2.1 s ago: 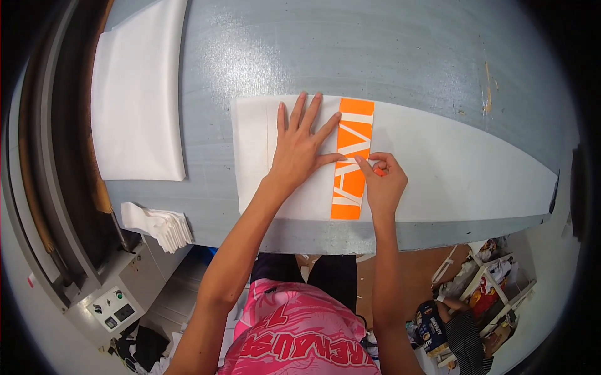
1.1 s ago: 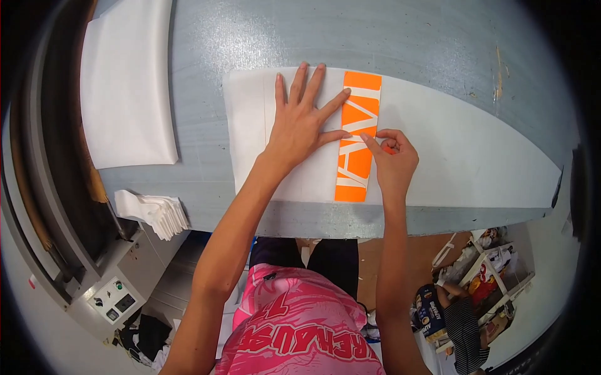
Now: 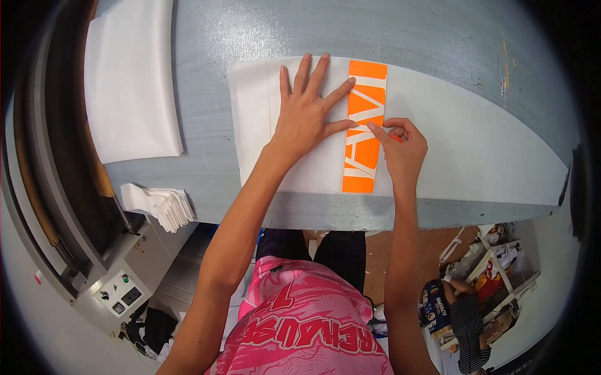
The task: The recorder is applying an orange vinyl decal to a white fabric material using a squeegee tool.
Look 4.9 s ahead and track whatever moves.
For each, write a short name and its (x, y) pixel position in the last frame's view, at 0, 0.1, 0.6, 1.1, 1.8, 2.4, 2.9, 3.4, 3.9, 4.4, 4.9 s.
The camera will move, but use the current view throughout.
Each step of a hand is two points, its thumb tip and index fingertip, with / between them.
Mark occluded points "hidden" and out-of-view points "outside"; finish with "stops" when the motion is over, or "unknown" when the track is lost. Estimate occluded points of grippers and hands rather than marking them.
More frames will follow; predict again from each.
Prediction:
small orange squeegee tool: (397, 137) (397, 137) (397, 137) (396, 135) (395, 134) (417, 144) (406, 96) (404, 82) (407, 77) (399, 69) (394, 73)
right hand: (371, 125)/(384, 128) (371, 125)/(385, 127) (372, 126)/(386, 127) (369, 125)/(384, 128) (368, 125)/(384, 127) (404, 134)/(415, 123) (398, 93)/(407, 83) (405, 81)/(411, 71) (409, 81)/(410, 71) (399, 68)/(406, 65) (392, 73)/(398, 74)

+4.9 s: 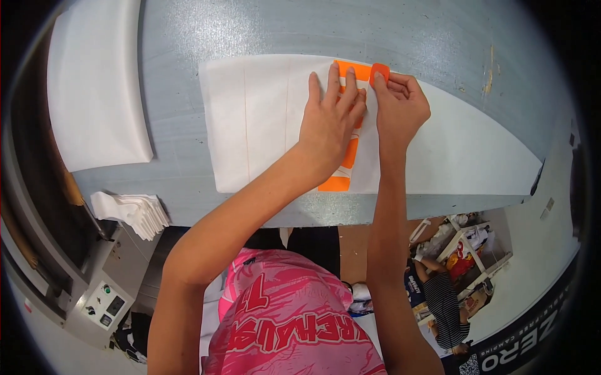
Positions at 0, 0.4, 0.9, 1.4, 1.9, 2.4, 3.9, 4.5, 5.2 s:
orange and white lettered decal strip: (346, 127) (347, 127) (346, 127) (341, 127) (352, 127) (365, 129) stops
small orange squeegee tool: (379, 75) (374, 109) (357, 179) (358, 222) (402, 205) (394, 206) stops
left hand: (340, 131)/(358, 91) (344, 132)/(359, 93) (332, 136)/(360, 91) (330, 137)/(355, 92) (347, 151)/(367, 93) (361, 151)/(380, 93) (361, 146)/(386, 93) (360, 147)/(386, 92) (362, 151)/(369, 102)
right hand: (377, 74)/(383, 76) (371, 110)/(376, 111) (356, 182)/(360, 183) (355, 227)/(362, 215) (402, 207)/(409, 197) (395, 206)/(397, 197) (385, 201)/(395, 195) stops

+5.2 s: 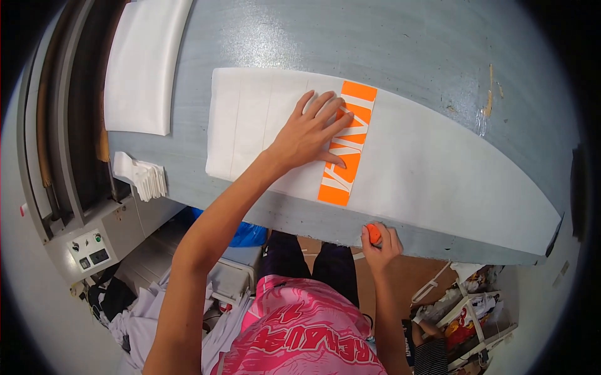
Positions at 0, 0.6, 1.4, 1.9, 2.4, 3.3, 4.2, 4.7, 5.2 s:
small orange squeegee tool: (373, 234) (373, 233) (374, 233) (375, 232) (375, 233) (375, 233) (390, 106) (385, 99) (386, 99)
right hand: (367, 228)/(376, 223) (367, 228)/(376, 224) (368, 224)/(376, 221) (368, 225)/(377, 222) (369, 224)/(377, 221) (369, 226)/(377, 222) (383, 108)/(393, 95) (380, 102)/(386, 87) (380, 100)/(387, 85)

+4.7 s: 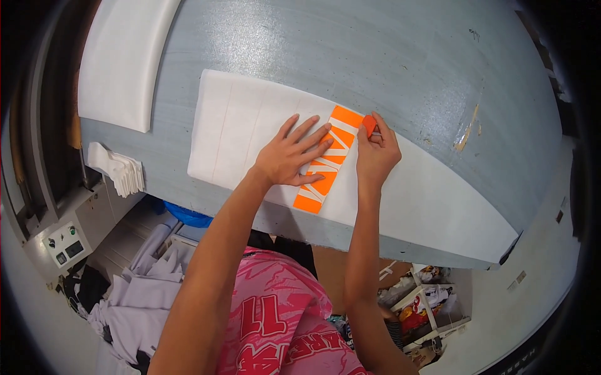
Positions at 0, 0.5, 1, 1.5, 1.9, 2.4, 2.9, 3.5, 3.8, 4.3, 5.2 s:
small orange squeegee tool: (369, 126) (370, 126) (370, 125) (367, 133) (359, 146) (348, 163) (330, 199) (378, 236) (380, 237) (377, 236) (404, 248)
right hand: (364, 128)/(373, 114) (365, 126)/(375, 113) (363, 125)/(373, 112) (360, 135)/(370, 122) (353, 148)/(361, 134) (342, 166)/(352, 152) (325, 201)/(333, 189) (372, 232)/(384, 230) (380, 237)/(390, 236) (377, 235)/(386, 233) (402, 242)/(406, 240)

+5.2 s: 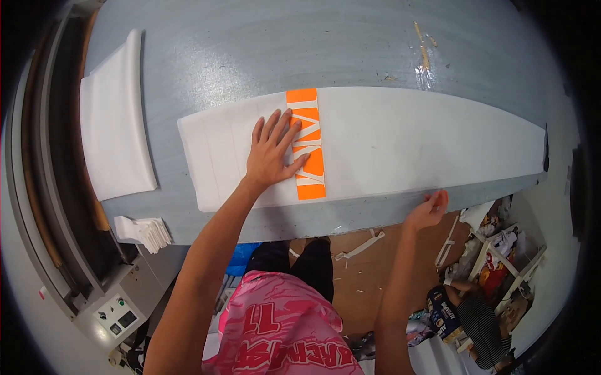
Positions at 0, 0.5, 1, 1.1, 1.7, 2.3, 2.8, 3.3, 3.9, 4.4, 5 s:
orange and white lettered decal strip: (307, 143) (303, 143) (308, 144) (303, 143) (311, 140) (321, 144) stops
small orange squeegee tool: (439, 198) (440, 194) (442, 195) (439, 190) (429, 192) (431, 191) (430, 189) (431, 191) (432, 191) (434, 190) (356, 108)
left hand: (305, 154)/(299, 122) (299, 152)/(294, 121) (308, 161)/(300, 120) (308, 162)/(299, 119) (314, 161)/(303, 117) (323, 166)/(317, 125) (325, 165)/(318, 124) (327, 165)/(320, 124) (327, 166)/(319, 125) (330, 164)/(322, 122) (326, 164)/(317, 123)
right hand: (434, 193)/(438, 190) (437, 195)/(448, 189) (437, 194)/(450, 190) (435, 191)/(448, 188) (427, 192)/(439, 189) (429, 190)/(440, 187) (429, 188)/(440, 187) (430, 190)/(441, 188) (430, 192)/(442, 189) (434, 190)/(444, 189) (354, 115)/(359, 100)

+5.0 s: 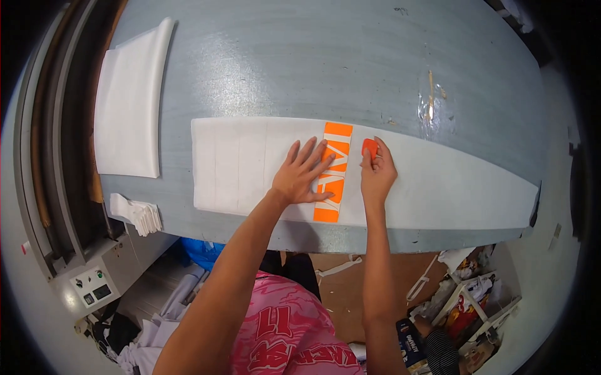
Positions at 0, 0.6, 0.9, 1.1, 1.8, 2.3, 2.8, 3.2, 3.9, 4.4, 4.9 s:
small orange squeegee tool: (370, 148) (356, 132) (357, 131) (356, 132) (349, 172) (344, 206) (342, 240) (390, 234) (415, 232) (416, 234) (412, 231)
right hand: (367, 154)/(375, 141) (353, 134)/(358, 121) (355, 135)/(359, 122) (353, 135)/(356, 121) (347, 176)/(350, 160) (343, 207)/(346, 194) (340, 242)/(345, 228) (382, 235)/(393, 228) (414, 232)/(425, 231) (414, 230)/(425, 232) (411, 226)/(422, 228)

